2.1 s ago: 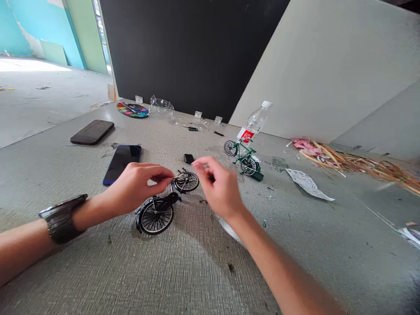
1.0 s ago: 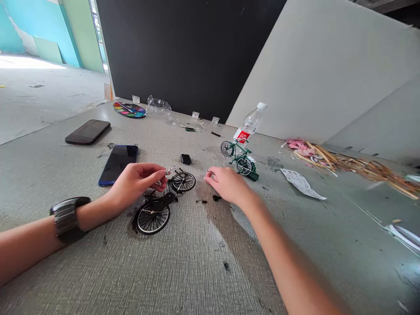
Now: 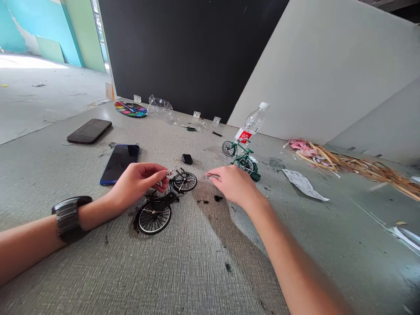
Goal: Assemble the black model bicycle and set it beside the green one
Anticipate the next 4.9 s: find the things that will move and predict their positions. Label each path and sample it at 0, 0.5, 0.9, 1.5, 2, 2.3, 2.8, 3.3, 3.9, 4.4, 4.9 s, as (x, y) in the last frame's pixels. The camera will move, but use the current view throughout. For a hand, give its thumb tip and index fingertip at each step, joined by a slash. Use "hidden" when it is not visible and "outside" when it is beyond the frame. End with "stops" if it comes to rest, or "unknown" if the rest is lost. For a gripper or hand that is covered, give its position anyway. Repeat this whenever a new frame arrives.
tiny thin metal part: (211, 176) (210, 174) (211, 174) (212, 171) (211, 172) (211, 172) (209, 171) (181, 171) (175, 174) (174, 176) (172, 177)
left hand: (170, 172)/(170, 179) (170, 173)/(169, 181) (171, 174)/(169, 182) (172, 175)/(170, 184) (173, 175)/(170, 184) (173, 175)/(170, 184) (172, 175)/(171, 182) (168, 172)/(172, 168) (168, 172)/(173, 169) (171, 182)/(174, 168) (172, 181)/(174, 170)
right hand: (214, 178)/(206, 177) (211, 178)/(207, 174) (210, 176)/(208, 173) (215, 171)/(210, 172) (212, 173)/(209, 172) (212, 173)/(209, 173) (212, 172)/(209, 172) (186, 175)/(182, 172) (181, 178)/(175, 175) (179, 181)/(173, 176) (177, 182)/(171, 177)

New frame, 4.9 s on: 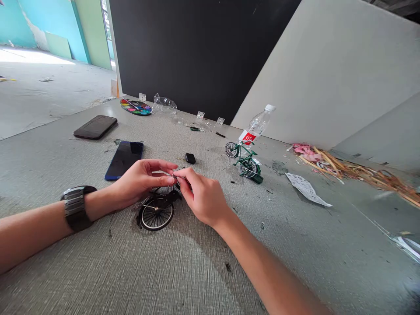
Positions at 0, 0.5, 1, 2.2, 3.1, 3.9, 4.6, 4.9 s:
right hand: (181, 180)/(175, 176) (182, 181)/(175, 176) (181, 182)/(174, 176) (217, 173)/(212, 175) (216, 188)/(212, 189) (208, 179)/(209, 183) (206, 178)/(206, 183) (207, 175)/(207, 179)

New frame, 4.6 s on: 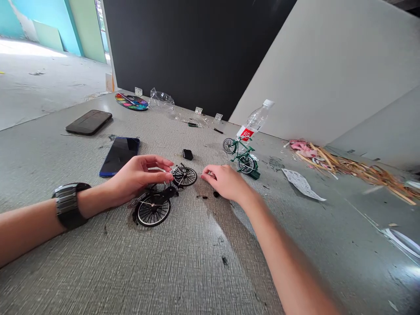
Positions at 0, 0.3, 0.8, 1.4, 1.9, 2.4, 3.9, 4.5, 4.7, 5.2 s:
right hand: (204, 174)/(203, 179) (204, 171)/(205, 175) (202, 171)/(205, 177) (211, 165)/(209, 170) (211, 175)/(205, 177) stops

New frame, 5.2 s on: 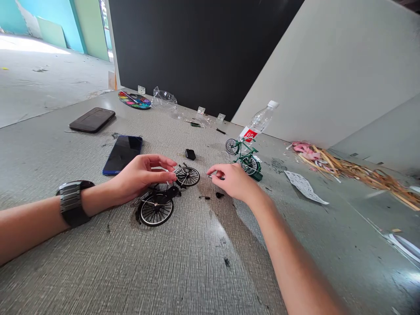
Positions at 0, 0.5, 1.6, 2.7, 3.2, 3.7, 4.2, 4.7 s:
tiny thin metal part: (211, 176) (210, 176) (200, 167) (179, 175) stops
right hand: (215, 177)/(207, 177) (213, 177)/(208, 177) (203, 170)/(197, 169) (184, 178)/(175, 175) (184, 179)/(176, 176) (184, 178)/(182, 176) (184, 179)/(181, 180) (183, 178)/(176, 175)

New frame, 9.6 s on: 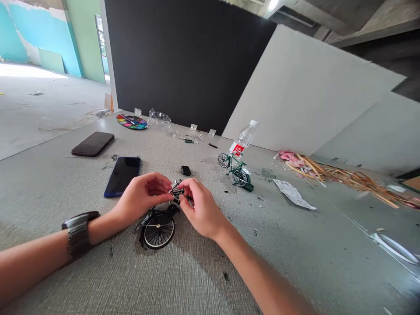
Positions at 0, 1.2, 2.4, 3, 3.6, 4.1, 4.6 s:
small silver handlebar: (176, 190) (177, 188) (175, 190) (177, 190) (186, 188) stops
tiny thin metal part: (180, 192) (183, 185) (175, 183) (178, 184) (187, 182) stops
left hand: (174, 198)/(170, 187) (177, 194)/(176, 185) (177, 197)/(176, 188) (177, 194)/(177, 187) (184, 193)/(185, 186) (184, 193)/(183, 186) (184, 192)/(182, 186)
right hand: (182, 196)/(177, 190) (188, 183)/(186, 183) (181, 183)/(173, 181) (184, 181)/(177, 181) (190, 180)/(184, 180) (194, 180)/(185, 177) (193, 180)/(186, 176)

